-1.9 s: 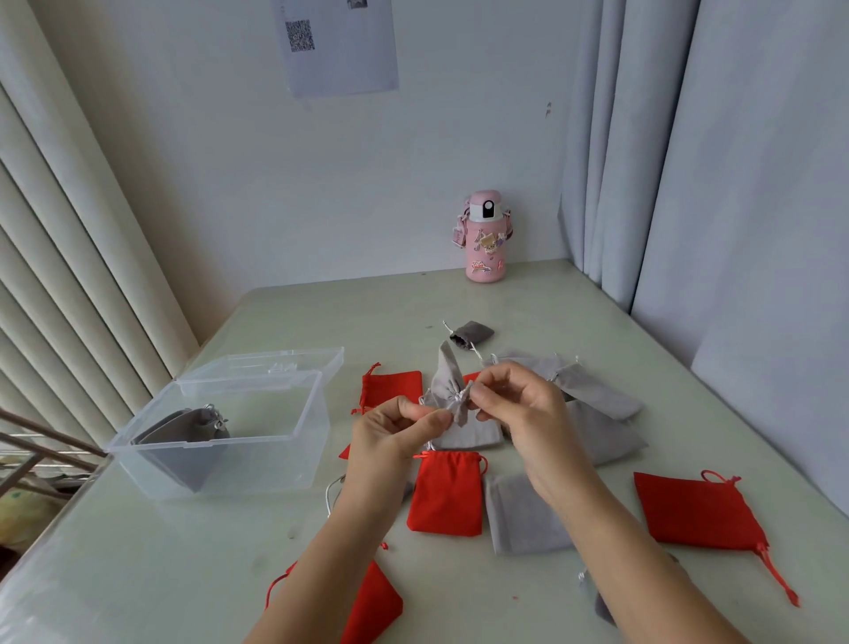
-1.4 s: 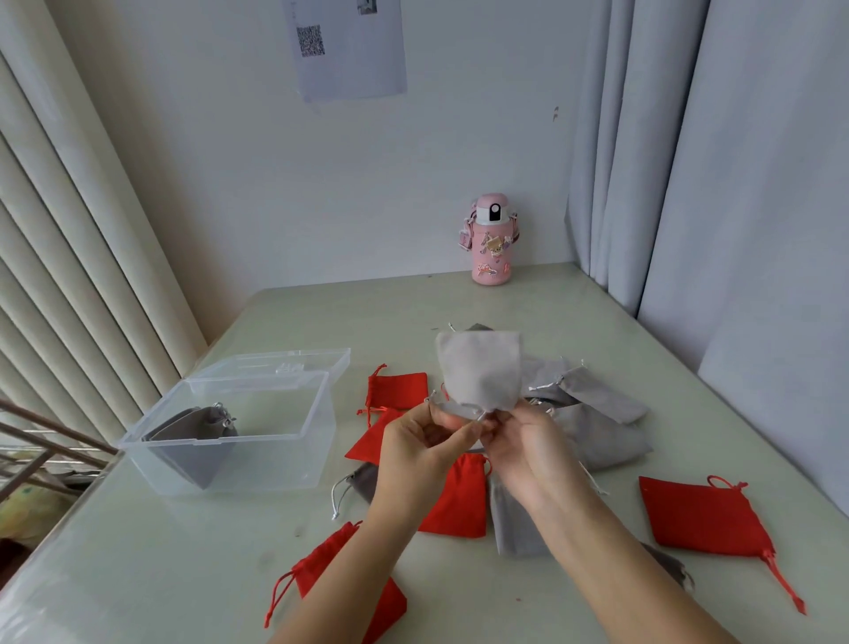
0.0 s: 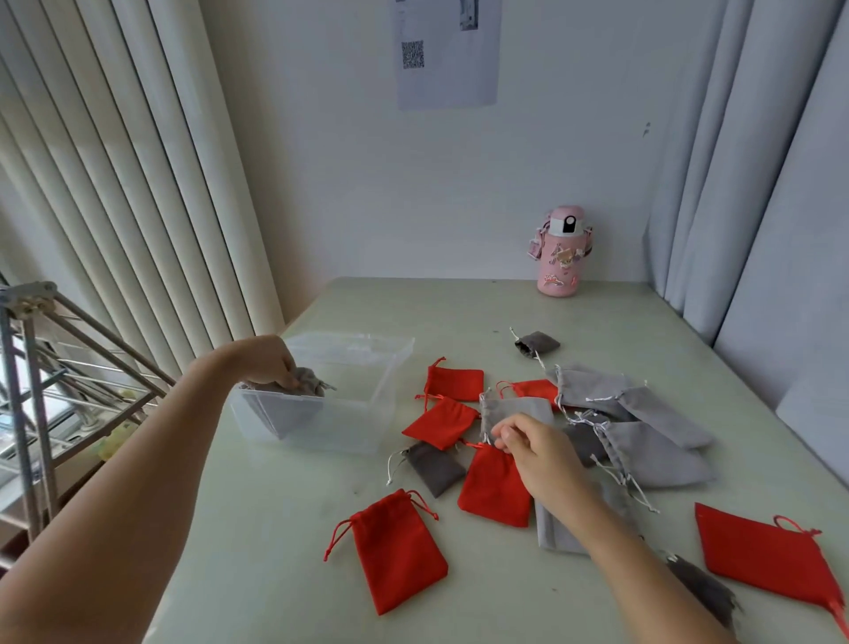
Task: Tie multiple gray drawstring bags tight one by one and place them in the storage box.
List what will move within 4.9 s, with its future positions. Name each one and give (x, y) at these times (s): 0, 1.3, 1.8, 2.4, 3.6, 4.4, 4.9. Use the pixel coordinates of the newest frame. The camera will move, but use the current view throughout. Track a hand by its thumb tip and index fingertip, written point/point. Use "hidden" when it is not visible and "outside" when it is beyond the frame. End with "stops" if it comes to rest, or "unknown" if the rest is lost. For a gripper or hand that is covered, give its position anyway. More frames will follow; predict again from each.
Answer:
light gray drawstring bag: (287, 402) (298, 408) (299, 388) stops
light gray drawstring bag: (515, 414) (515, 414) (516, 417) (517, 387) (510, 405) (511, 367) (522, 408)
left hand: (294, 388)/(285, 391) (320, 393)/(288, 381) (424, 377)/(408, 380) (481, 372)/(490, 411) (459, 390)/(471, 384) (415, 369)/(427, 364) (440, 370)/(459, 378)
right hand: (505, 430)/(492, 439) (524, 445)/(521, 434) (515, 444)/(518, 424) (542, 392)/(542, 400) (548, 383)/(534, 377) (599, 374)/(590, 363) (593, 361)/(576, 356)

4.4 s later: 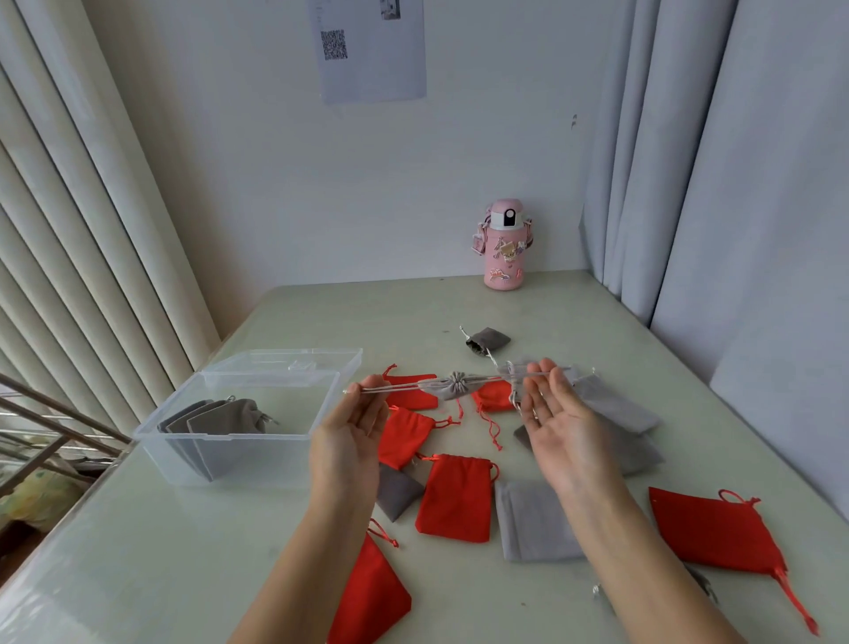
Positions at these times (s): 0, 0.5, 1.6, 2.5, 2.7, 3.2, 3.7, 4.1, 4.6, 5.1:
light gray drawstring bag: (455, 386) (466, 437) (458, 495) (457, 498) (466, 493) (480, 521) (470, 508) (457, 459) (476, 443) (474, 478)
left hand: (360, 386)/(372, 379) (387, 384)/(407, 392) (439, 406)/(454, 430) (440, 413)/(454, 429) (443, 420)/(453, 434) (439, 428)/(447, 421) (448, 425)/(458, 409) (431, 392)/(455, 409) (426, 393)/(443, 410) (441, 437)/(449, 449)
right hand: (549, 371)/(540, 362) (543, 361)/(525, 356) (447, 418)/(435, 429) (433, 458)/(430, 459) (463, 416)/(460, 434) (448, 430)/(427, 412) (455, 424)/(438, 420) (489, 393)/(471, 390) (516, 383)/(515, 382) (481, 424)/(480, 442)

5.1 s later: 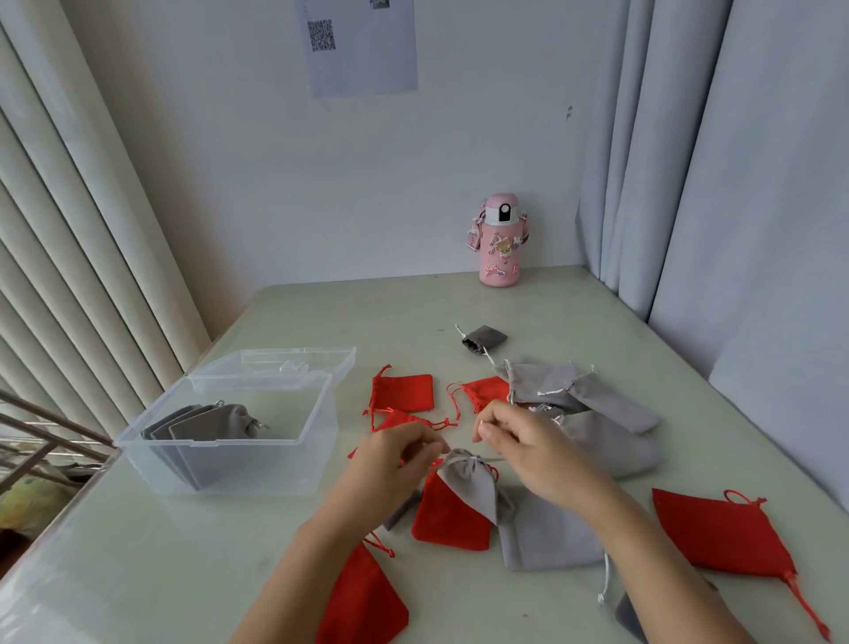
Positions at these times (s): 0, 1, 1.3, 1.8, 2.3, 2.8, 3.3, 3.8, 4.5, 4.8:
light gray drawstring bag: (472, 483) (448, 470) (466, 483) (453, 481) (454, 471) (460, 476) (472, 485) (485, 488) (465, 492) (451, 496)
left hand: (438, 441)/(446, 454) (433, 404)/(433, 429) (446, 431)/(423, 453) (424, 398)/(438, 426) (432, 410)/(446, 427) (443, 436)/(457, 451) (460, 441)/(463, 455) (456, 424)/(468, 451) (449, 428)/(456, 455) (453, 419)/(459, 439)
right hand: (479, 427)/(478, 446) (453, 430)/(457, 437) (459, 429)/(472, 437) (462, 411)/(463, 443) (453, 437)/(436, 425) (438, 428)/(426, 420) (442, 437)/(437, 433) (451, 444)/(459, 429) (440, 452)/(460, 441) (440, 454)/(446, 428)

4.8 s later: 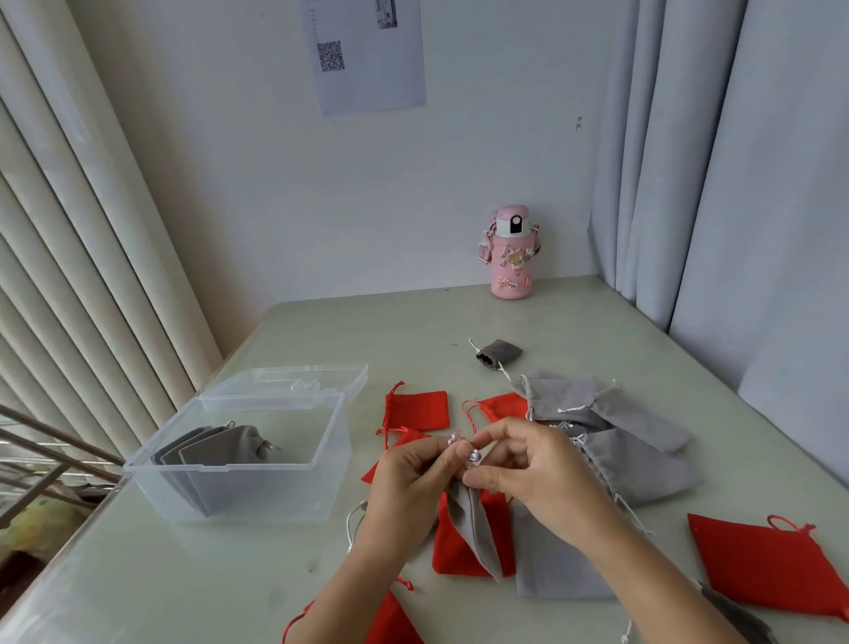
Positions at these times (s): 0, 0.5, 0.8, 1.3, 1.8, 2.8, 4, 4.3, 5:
light gray drawstring bag: (472, 524) (476, 531) (476, 539) (462, 510) (471, 524) (500, 462) (354, 400) (261, 408) (234, 443)
left hand: (473, 441)/(478, 462) (470, 457)/(477, 477) (468, 481)/(477, 483) (461, 455)/(456, 453) (464, 446)/(467, 448) (487, 450)/(474, 458) (347, 369)/(344, 379) (259, 380)/(245, 379) (237, 441)/(226, 417)
right hand: (459, 478)/(465, 450) (465, 482)/(453, 471) (465, 483)/(456, 483) (472, 430)/(464, 461) (483, 458)/(456, 452) (536, 422)/(506, 422) (468, 459)/(464, 453) (460, 482)/(456, 475) (462, 486)/(458, 486)

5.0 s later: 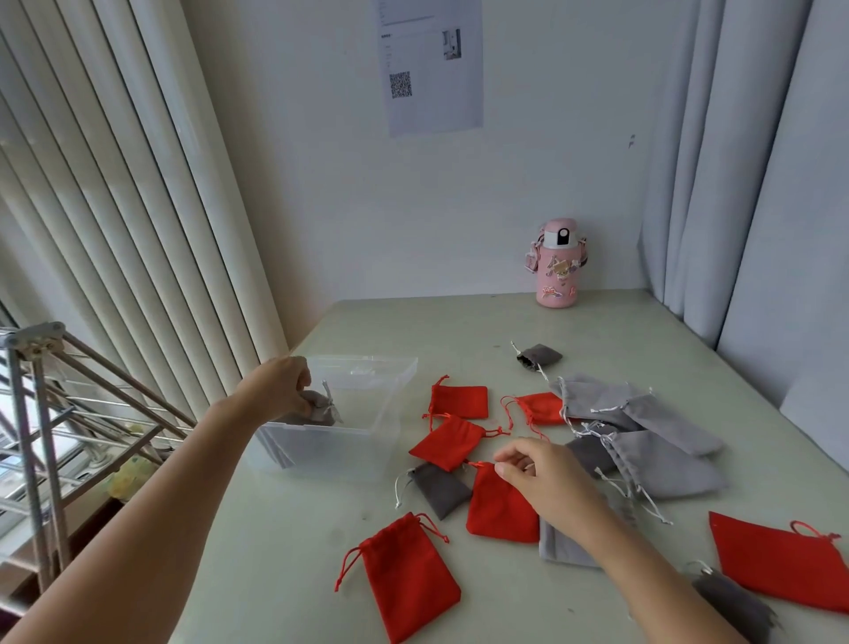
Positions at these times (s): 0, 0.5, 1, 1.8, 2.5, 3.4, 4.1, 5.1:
light gray drawstring bag: (566, 542) (566, 542) (566, 542) (556, 504) (523, 424) (529, 442) (536, 409) (528, 471)
left hand: (309, 409)/(302, 389) (323, 405)/(297, 393) (311, 416)/(293, 397) (548, 483)/(534, 453) (534, 454)/(522, 419) (486, 408)/(494, 407) (464, 407)/(464, 402) (498, 422)/(507, 420)
right hand: (496, 465)/(492, 464) (498, 463)/(494, 462) (520, 469)/(524, 464) (528, 466)/(538, 474) (551, 395)/(535, 389) (562, 390)/(547, 382) (624, 387)/(635, 395) (513, 421)/(505, 409)

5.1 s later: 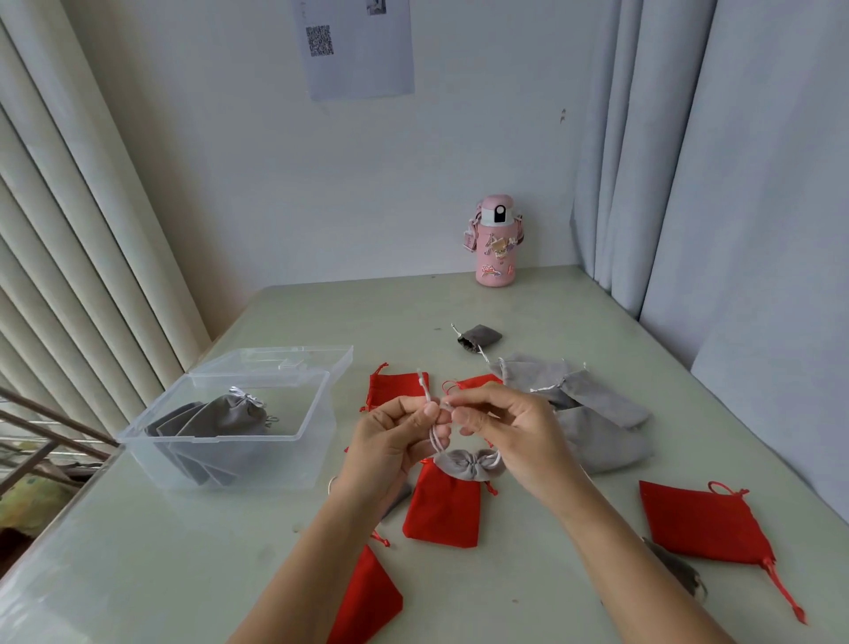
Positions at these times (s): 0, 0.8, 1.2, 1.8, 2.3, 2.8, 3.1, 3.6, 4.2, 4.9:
light gray drawstring bag: (468, 463) (456, 474) (454, 455) (456, 471) (462, 449) (490, 451) (477, 397) (491, 475) (478, 479) (472, 488)
left hand: (436, 415)/(446, 411) (449, 400)/(452, 418) (450, 413)/(445, 417) (451, 412)/(448, 411) (440, 404)/(441, 419) (432, 402)/(433, 411) (432, 404)/(430, 414) (446, 443)/(442, 460) (454, 439)/(457, 464) (444, 408)/(459, 440)
right hand: (451, 413)/(443, 401) (442, 418)/(448, 408) (465, 405)/(450, 416) (445, 416)/(433, 400) (481, 390)/(467, 394) (514, 376)/(513, 375) (519, 368)/(518, 370) (484, 413)/(476, 426) (484, 470)/(489, 471) (465, 442)/(477, 459)

